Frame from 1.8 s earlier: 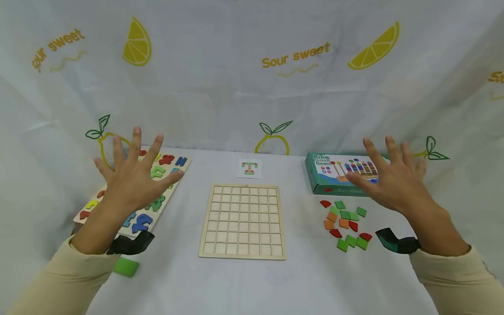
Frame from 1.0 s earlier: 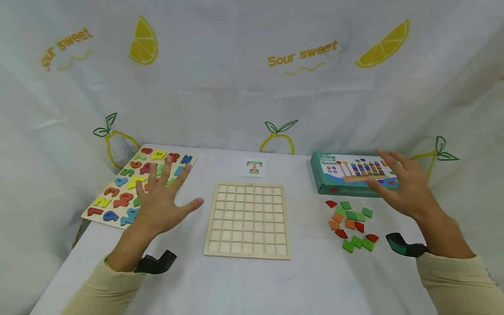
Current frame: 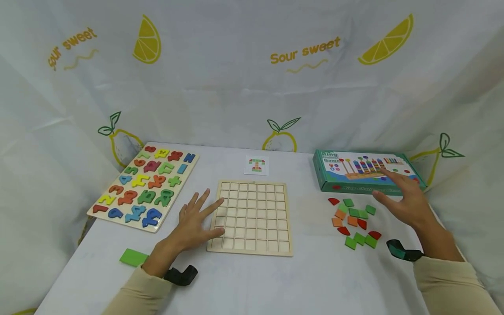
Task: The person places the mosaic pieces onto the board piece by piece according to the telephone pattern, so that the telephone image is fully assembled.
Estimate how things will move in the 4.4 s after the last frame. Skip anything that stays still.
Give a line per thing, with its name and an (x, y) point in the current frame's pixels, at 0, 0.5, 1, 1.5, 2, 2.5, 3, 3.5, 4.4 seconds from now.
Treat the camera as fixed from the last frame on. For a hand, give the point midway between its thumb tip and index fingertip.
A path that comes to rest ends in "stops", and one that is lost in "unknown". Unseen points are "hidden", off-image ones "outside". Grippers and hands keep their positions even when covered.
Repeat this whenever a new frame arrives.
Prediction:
green square tile: (363, 214) (363, 214) (363, 214) (362, 212) (365, 203) (341, 193) (313, 190) (285, 190) (271, 203)
left hand: (228, 216) (233, 225) (234, 231) unknown
right hand: (386, 181) (378, 195) (370, 211) (368, 216) (372, 207) (348, 197) (320, 194) (291, 192) (277, 205)

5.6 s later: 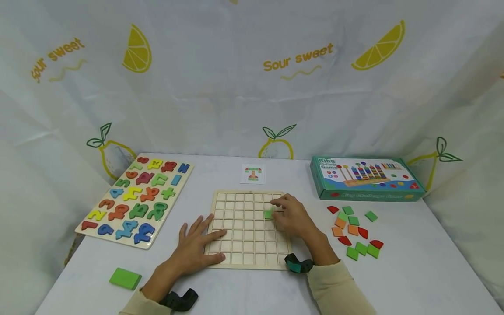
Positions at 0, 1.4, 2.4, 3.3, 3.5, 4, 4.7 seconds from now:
red quarter-circle tile: (333, 209) (333, 209) (333, 208) (330, 196) (324, 195) (298, 192) (273, 197)
right hand: (277, 209) (346, 199) (336, 210) (334, 200) (327, 197) (300, 194) (275, 198)

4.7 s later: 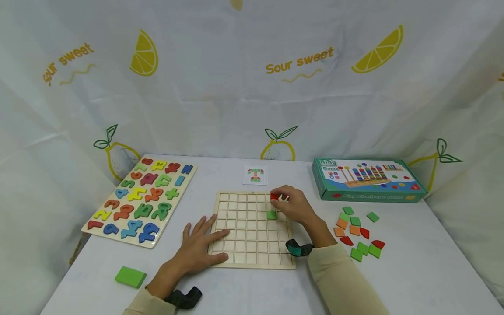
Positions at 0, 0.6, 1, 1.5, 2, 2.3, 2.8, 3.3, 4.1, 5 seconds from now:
red quarter-circle tile: (275, 197) (272, 203) (270, 204) stops
green square tile: (373, 217) (373, 217) (373, 217) (373, 217) (373, 217) (373, 217) (373, 217) (373, 217) (374, 215) (322, 192)
right hand: (277, 198) (273, 205) (272, 206) (280, 200) (307, 194) (337, 194) (372, 195) (377, 207) (380, 218) (327, 195)

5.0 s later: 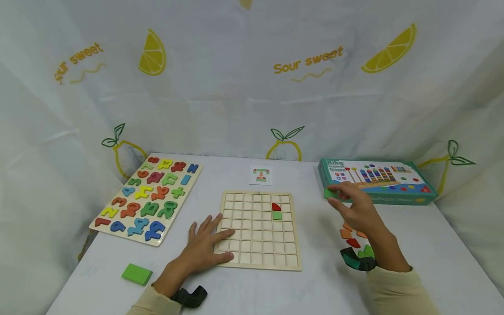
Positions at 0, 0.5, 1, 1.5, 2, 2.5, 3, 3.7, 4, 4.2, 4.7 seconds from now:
green square tile: (329, 193) (284, 202) (274, 208) (271, 206) (267, 205) stops
right hand: (334, 196) (289, 203) (279, 210) (275, 208) (270, 206) (278, 202) (312, 193) (365, 198) (369, 206) (370, 212) (369, 220)

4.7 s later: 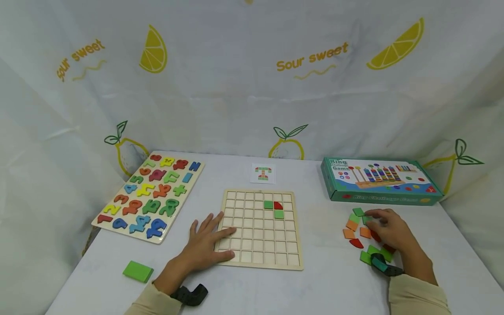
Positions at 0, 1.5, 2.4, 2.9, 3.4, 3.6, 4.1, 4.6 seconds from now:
green square tile: (367, 220) (376, 202) (308, 190) (274, 193) (262, 200) (260, 203) stops
right hand: (373, 221) (384, 204) (315, 192) (280, 195) (267, 200) (264, 203) (265, 200) (295, 190)

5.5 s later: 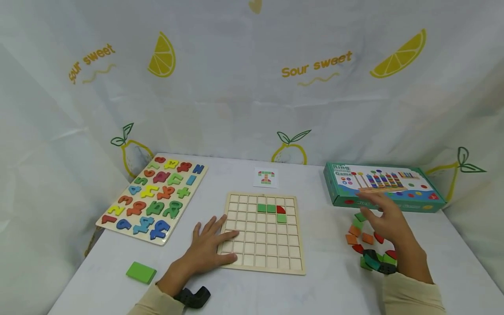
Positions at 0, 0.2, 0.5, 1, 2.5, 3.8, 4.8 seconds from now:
green square tile: (360, 217) (360, 217) (360, 217) (359, 216) (315, 184) (253, 204) (252, 207)
right hand: (366, 202) (368, 207) (369, 215) (368, 219) (323, 187) (258, 204) (267, 197)

